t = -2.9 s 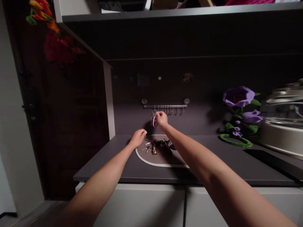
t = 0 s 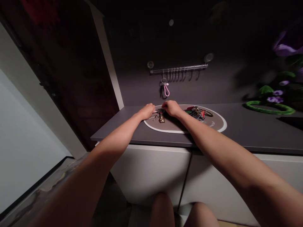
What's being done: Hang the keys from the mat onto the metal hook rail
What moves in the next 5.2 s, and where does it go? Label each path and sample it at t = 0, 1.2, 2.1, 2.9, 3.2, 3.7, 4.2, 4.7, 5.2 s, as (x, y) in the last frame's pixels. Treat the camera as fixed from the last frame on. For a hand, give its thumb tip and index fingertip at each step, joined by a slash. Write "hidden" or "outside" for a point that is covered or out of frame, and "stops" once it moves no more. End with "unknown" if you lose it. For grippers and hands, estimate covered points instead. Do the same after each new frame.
keys with brass gourd charm: (161, 117) (159, 110) (157, 105) (160, 101) (160, 99) (162, 104) (165, 99) (169, 89) (168, 90)
left hand: (155, 111)/(154, 113) (151, 98)/(152, 101) (151, 95)/(150, 98) (153, 96)/(152, 101) (155, 98)/(154, 101) (159, 101)/(159, 103) stops
right hand: (164, 108)/(161, 107) (162, 103)/(160, 101) (157, 104)/(157, 104) (163, 95)/(162, 96) (165, 93)/(164, 94) (165, 92)/(164, 92) (168, 85)/(168, 86) (172, 75)/(172, 75) (172, 78)/(172, 78)

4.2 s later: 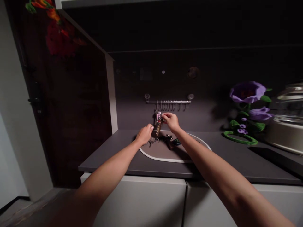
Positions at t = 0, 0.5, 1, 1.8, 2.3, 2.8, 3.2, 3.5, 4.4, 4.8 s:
keys with brass gourd charm: (158, 126) (160, 116) stops
small silver key bunch: (150, 143) (150, 143) (150, 143) (150, 143) (150, 143) (150, 143) (150, 142) (150, 141) (154, 136) (160, 126)
left hand: (152, 127)/(153, 129) (152, 128)/(152, 130) (152, 127)/(152, 130) (151, 128)/(152, 131) (152, 137)/(152, 138) (152, 141)/(151, 141) (152, 139)/(151, 139) (153, 134)/(151, 134) (154, 131)/(153, 131) (158, 119)/(157, 123)
right hand: (161, 114)/(161, 115) (163, 106)/(163, 106) (164, 108)/(164, 108) (166, 112)/(165, 111) (159, 134)/(158, 133) (157, 137)/(155, 137) (155, 137)/(154, 137) (155, 136)/(154, 138) (156, 131)/(156, 132) (161, 122)/(162, 124)

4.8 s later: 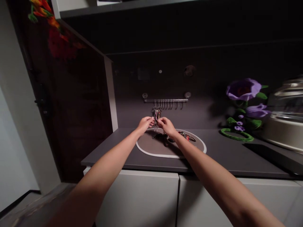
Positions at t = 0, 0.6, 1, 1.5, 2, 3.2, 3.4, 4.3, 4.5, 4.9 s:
small silver key bunch: (156, 124) (160, 112) (160, 110) (161, 112) stops
small metal key bunch: (155, 136) (155, 136) (155, 136) (155, 136) (155, 136) (155, 136) (155, 135) (155, 132) (156, 131) (156, 130)
left hand: (154, 117)/(154, 121) (156, 123)/(156, 127) (156, 124)/(156, 127) (155, 124)/(155, 127) (155, 124)/(154, 127) (155, 133)/(155, 134) (154, 133)/(155, 134) (154, 128)/(154, 128) (154, 127)/(155, 127) (154, 125)/(155, 125)
right hand: (158, 120)/(158, 122) (164, 107)/(163, 108) (163, 105)/(162, 107) (163, 108)/(162, 109) (164, 110)/(163, 110) (160, 131)/(158, 131) (160, 131)/(158, 131) (158, 130)/(157, 130) (158, 129)/(157, 128) (157, 127)/(156, 126)

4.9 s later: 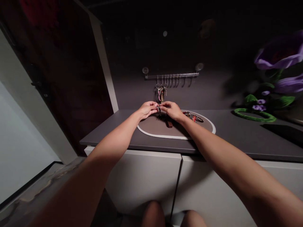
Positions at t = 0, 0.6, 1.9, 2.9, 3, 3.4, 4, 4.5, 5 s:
small metal key bunch: (159, 110) (160, 110) (168, 90) stops
left hand: (157, 105)/(158, 105) (159, 105)/(159, 105) (160, 109)/(161, 113) (159, 109)/(160, 113) (158, 109)/(160, 112) (159, 110)/(161, 111) (160, 117)/(161, 116) (158, 116)/(160, 118) (158, 113)/(160, 113)
right hand: (160, 107)/(160, 106) (161, 106)/(161, 106) (170, 83)/(170, 83) (170, 89)/(170, 88) (170, 90)/(170, 88) (170, 93)/(170, 91) (167, 109)/(165, 107) (165, 111)/(163, 110) (164, 111)/(162, 110)

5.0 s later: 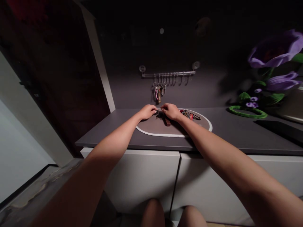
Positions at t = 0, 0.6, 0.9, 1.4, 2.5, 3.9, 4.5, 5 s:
black-headed key on ring: (158, 112) (158, 109) (158, 106) (158, 105) (161, 105) (170, 87) stops
left hand: (156, 111)/(158, 112) (157, 105)/(158, 105) (157, 102)/(158, 102) (157, 101)/(157, 101) (161, 106)/(160, 105) (159, 110)/(161, 111) stops
right hand: (162, 109)/(160, 109) (160, 107)/(159, 106) (158, 107)/(159, 106) (160, 105)/(159, 104) (163, 100)/(163, 102) (171, 78)/(169, 81) (171, 83)/(170, 84) (171, 85)/(170, 86)

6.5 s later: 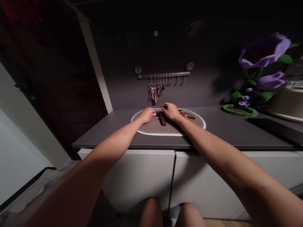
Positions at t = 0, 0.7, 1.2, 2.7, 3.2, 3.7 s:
small dark key bunch: (157, 115) (156, 113) (156, 107) (161, 107) (167, 98) (169, 85)
left hand: (156, 114)/(156, 115) (154, 109)/(154, 112) (155, 105)/(156, 107) (159, 108)/(159, 111) (159, 110)/(159, 114) (159, 110)/(159, 114)
right hand: (162, 108)/(160, 108) (162, 108)/(160, 108) (159, 107)/(158, 106) (162, 102)/(162, 103) (166, 93)/(168, 95) (169, 80)/(168, 81)

